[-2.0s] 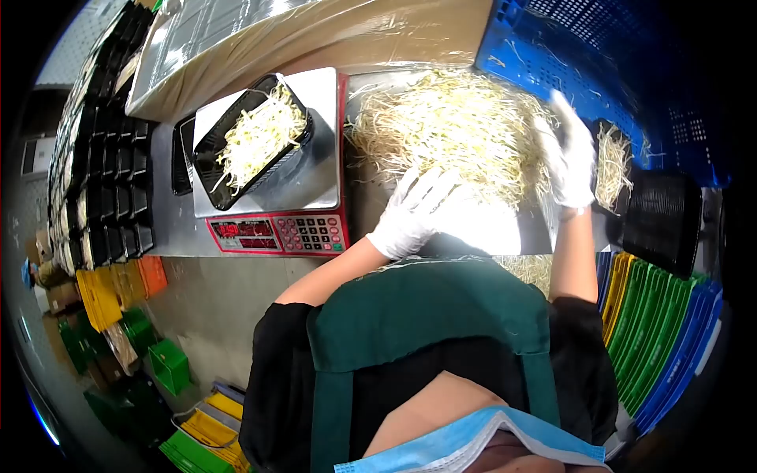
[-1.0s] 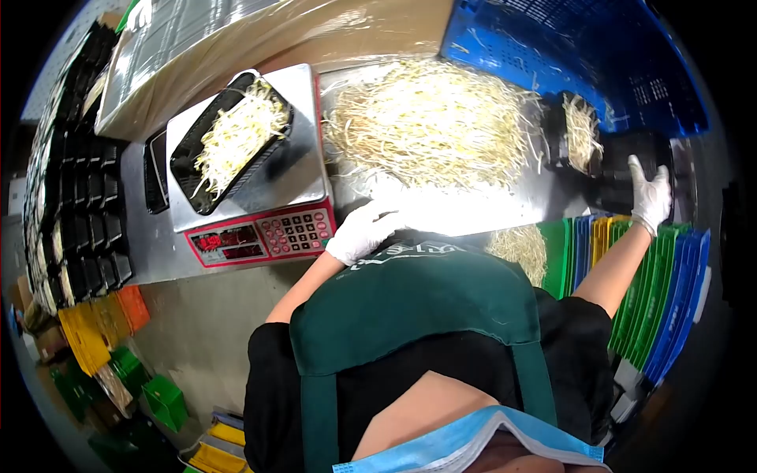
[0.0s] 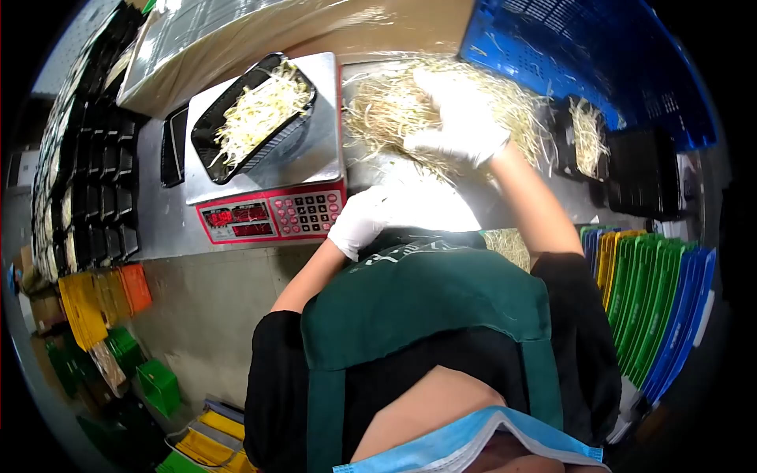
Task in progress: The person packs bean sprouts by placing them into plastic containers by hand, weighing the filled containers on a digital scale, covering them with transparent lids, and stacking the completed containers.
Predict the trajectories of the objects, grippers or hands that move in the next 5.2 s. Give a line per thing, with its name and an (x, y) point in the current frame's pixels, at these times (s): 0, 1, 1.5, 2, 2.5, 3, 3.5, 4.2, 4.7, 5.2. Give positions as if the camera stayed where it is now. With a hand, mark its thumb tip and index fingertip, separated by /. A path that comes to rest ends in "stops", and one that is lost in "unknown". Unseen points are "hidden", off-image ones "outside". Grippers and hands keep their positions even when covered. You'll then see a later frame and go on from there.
black plastic tray of bean sprouts: (253, 119) (284, 113) (319, 123) (282, 134) (322, 119) (321, 124) (289, 126) (316, 124) (295, 129) (285, 142)
handful of bean sprouts: (432, 112) (446, 106) (453, 96) (285, 131) (341, 115) (344, 119) (290, 127) (334, 125) (308, 125) (320, 128)
left hand: (396, 207)/(398, 197) (247, 170)/(226, 133) (266, 169)/(263, 138) (230, 115)/(238, 89) (312, 137)/(293, 107) (317, 140)/(298, 102) (253, 167)/(243, 112) (322, 149)/(314, 89) (277, 171)/(254, 80) (251, 136)/(233, 101)
right hand: (414, 131)/(420, 74) (461, 113)/(455, 52) (474, 103)/(454, 40) (272, 147)/(243, 102) (370, 129)/(341, 75) (391, 113)/(373, 85) (295, 131)/(277, 73) (540, 103)/(571, 85) (521, 137)/(534, 105) (279, 170)/(263, 120)

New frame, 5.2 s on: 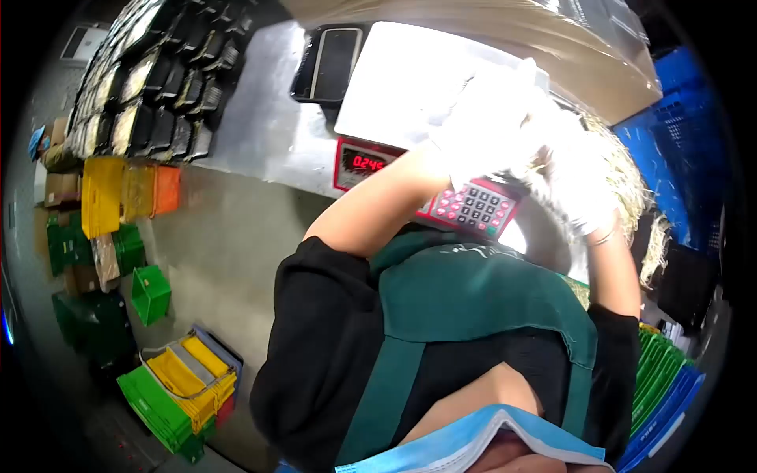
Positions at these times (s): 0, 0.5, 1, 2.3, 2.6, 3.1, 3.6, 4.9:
black plastic tray of bean sprouts: (515, 140) (520, 141) (531, 143) (538, 149) (533, 148) (507, 145) (509, 137) (426, 118)
handful of bean sprouts: (544, 146) (542, 150) (539, 147) (538, 149) (534, 151) (528, 153) (509, 137) (439, 120)
left hand: (514, 121)/(520, 77) (546, 154)/(541, 103) (520, 148)/(515, 121) (534, 173)/(523, 109) (542, 181)/(563, 121) (532, 183)/(531, 104) (406, 138)/(414, 120) (437, 165)/(432, 86)
right hand: (515, 168)/(524, 112) (583, 181)/(585, 146) (671, 158)/(666, 137) (615, 191)/(638, 160) (557, 154)/(569, 112) (582, 131)/(596, 95) (574, 203)/(592, 174) (528, 128)/(531, 100)

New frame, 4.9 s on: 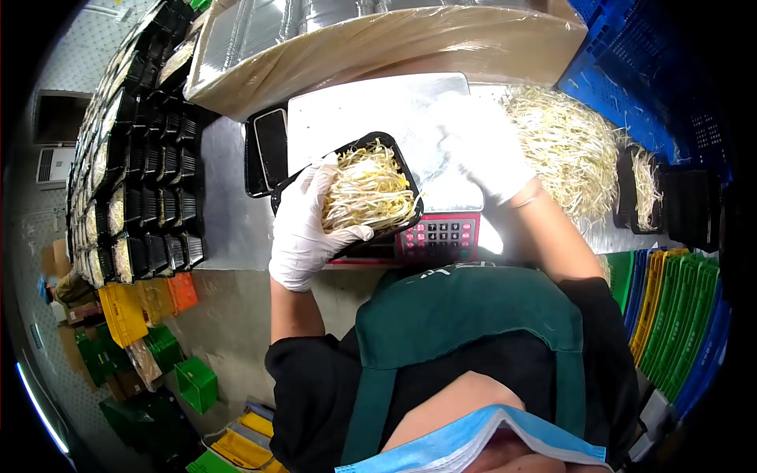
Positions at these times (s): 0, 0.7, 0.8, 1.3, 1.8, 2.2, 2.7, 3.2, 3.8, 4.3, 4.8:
black plastic tray of bean sprouts: (349, 193) (429, 155) (452, 156) (416, 178) (426, 154) (424, 149) (426, 147) (427, 149) (426, 155) stops
handful of bean sprouts: (361, 189) (446, 153) (464, 153) (415, 176) (448, 149) (447, 144) (452, 142) (450, 143) (449, 149) (444, 148) (425, 157)
left hand: (373, 231)/(339, 165) (445, 193)/(422, 128) (453, 197)/(426, 119) (391, 197)/(357, 131) (457, 188)/(420, 113) (459, 188)/(420, 109) (464, 184)/(423, 104) (463, 180)/(423, 103) (461, 187)/(421, 111) (459, 187)/(417, 106) (387, 209)/(265, 132)
right hand: (455, 146)/(448, 116) (540, 240)/(580, 205) (548, 229)/(591, 203) (483, 171)/(510, 99) (464, 43)/(476, 1) outside outside outside unknown

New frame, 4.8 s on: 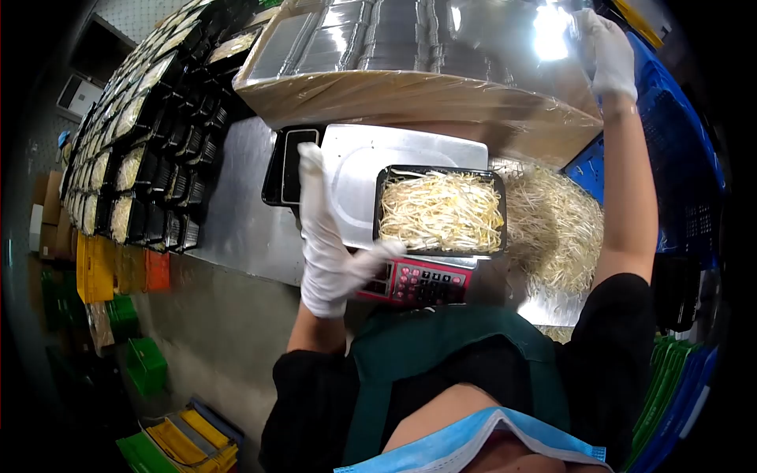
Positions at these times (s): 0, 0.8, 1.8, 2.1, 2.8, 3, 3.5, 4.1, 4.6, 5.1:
black plastic tray of bean sprouts: (440, 212) (440, 212) (440, 212) (440, 212) (440, 212) (440, 212) (439, 212) (435, 196) (427, 211) (281, 208)
handful of bean sprouts: (440, 210) (440, 210) (440, 210) (440, 210) (440, 210) (440, 210) (439, 213) (435, 196) (427, 212) (280, 209)
transparent plastic lid: (520, 47) (515, 202) (516, 228) (633, 147) (494, 145) (443, 198) (439, 209) (435, 194) (427, 206) (286, 200)
transparent plastic lid: (520, 47) (513, 199) (493, 208) (469, 106) hidden hidden hidden hidden hidden hidden
left hand: (410, 247)/(328, 153) (458, 216)/(476, 196) (399, 271)/(484, 207) (355, 141)/(404, 133) (401, 208)/(408, 190) (400, 164)/(395, 144) (396, 173)/(396, 154) (407, 166)/(405, 135) (322, 167)/(342, 158) (274, 231)/(289, 214)
right hand: (581, 15)/(570, 20) (607, 210)/(632, 181) (607, 216)/(592, 211) (655, 220)/(645, 187) (535, 191)/(535, 175) (498, 167)/(494, 168) (487, 182)/(482, 179) (456, 171)/(467, 136) (494, 205)/(491, 193) (484, 267)/(476, 248)

